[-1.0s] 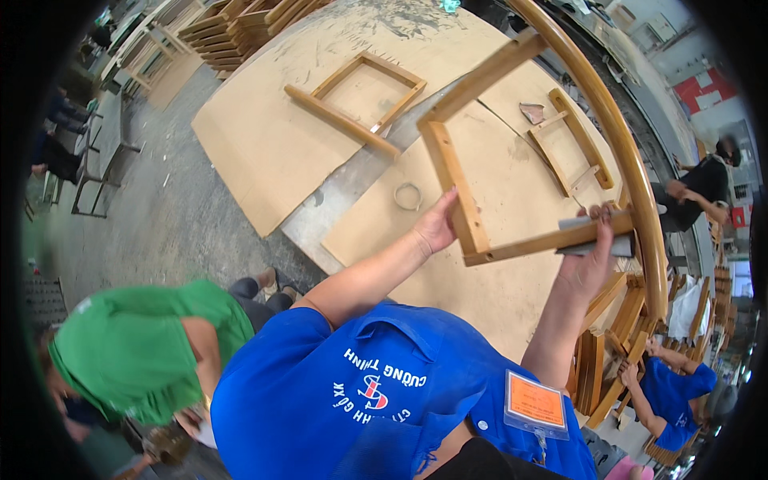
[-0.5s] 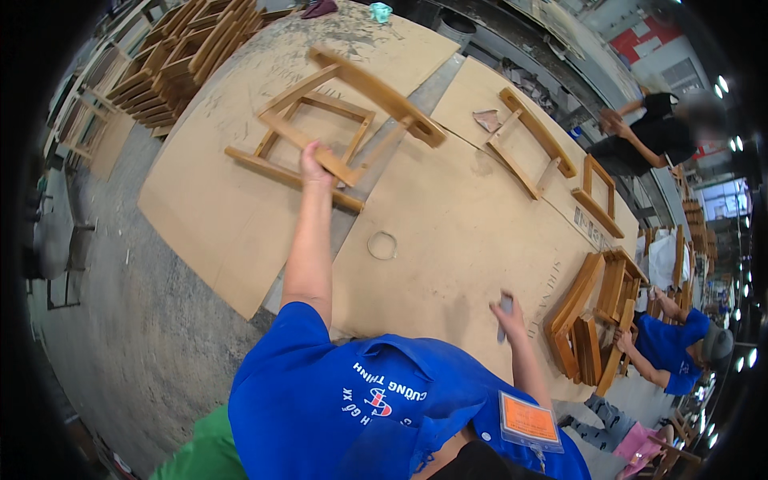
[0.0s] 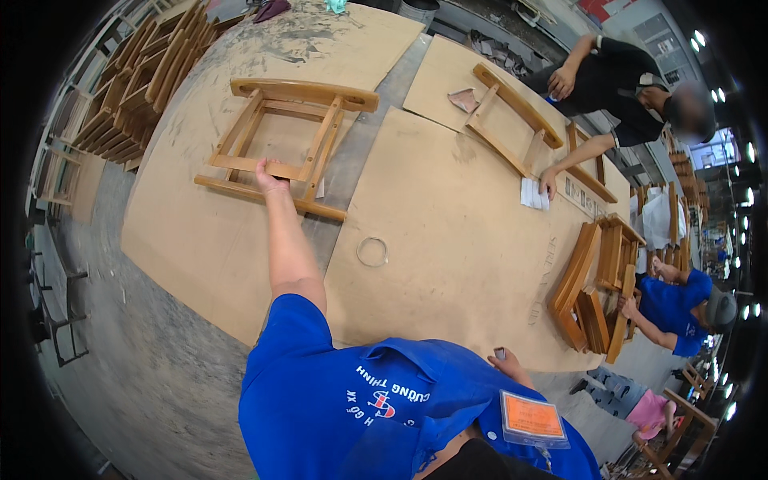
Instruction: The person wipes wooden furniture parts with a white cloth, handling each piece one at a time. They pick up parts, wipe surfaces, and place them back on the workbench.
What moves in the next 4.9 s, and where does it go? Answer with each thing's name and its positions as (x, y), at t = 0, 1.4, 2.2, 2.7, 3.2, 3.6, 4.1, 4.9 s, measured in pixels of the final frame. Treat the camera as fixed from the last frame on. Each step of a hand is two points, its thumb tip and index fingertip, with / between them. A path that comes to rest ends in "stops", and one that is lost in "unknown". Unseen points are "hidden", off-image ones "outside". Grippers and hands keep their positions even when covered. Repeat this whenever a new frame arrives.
wooden chair frame with curved rail: (292, 130) (305, 139) stops
small folded white cloth: (499, 354) (544, 326) (563, 315) (558, 307) (551, 351) (530, 331) (495, 338) (490, 346)
L-shaped wooden piece: (568, 286) (568, 286) (568, 290) (569, 287) (535, 317) (520, 295) (529, 299) (506, 297)
left hand: (262, 160)/(268, 162) (371, 227)/(363, 204) (426, 324)/(425, 310) (436, 329)/(433, 315) (530, 291)/(524, 290) (533, 313)/(526, 284) (518, 335)/(529, 303) (502, 339)/(501, 309)
right hand: (487, 358)/(494, 352) (535, 333)/(548, 324) (551, 321)/(562, 307) (548, 319)/(559, 302) (538, 367)/(546, 345) (518, 343)/(525, 325) (494, 336)/(487, 333) (492, 344)/(480, 341)

